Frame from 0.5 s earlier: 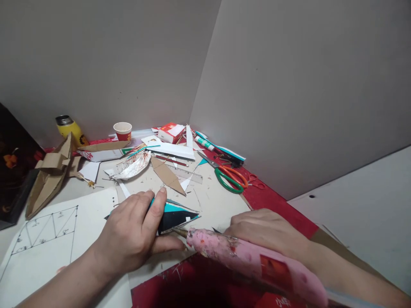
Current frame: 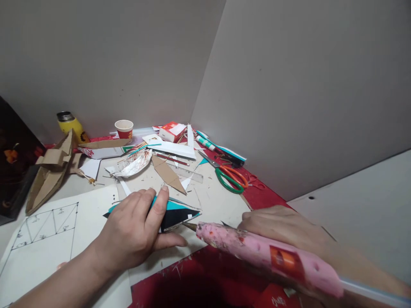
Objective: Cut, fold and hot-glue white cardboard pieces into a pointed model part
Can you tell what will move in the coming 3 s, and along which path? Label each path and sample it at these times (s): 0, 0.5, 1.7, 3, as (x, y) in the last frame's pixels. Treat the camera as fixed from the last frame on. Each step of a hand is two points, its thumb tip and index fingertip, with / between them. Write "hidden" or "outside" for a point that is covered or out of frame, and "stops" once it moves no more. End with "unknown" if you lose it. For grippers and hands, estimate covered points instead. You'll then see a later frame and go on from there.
pink hot glue gun: (250, 248) (245, 233) (231, 212) (230, 198)
left hand: (182, 240)/(167, 192) (180, 241)/(166, 193) (171, 221)/(165, 190) (160, 205)/(166, 196)

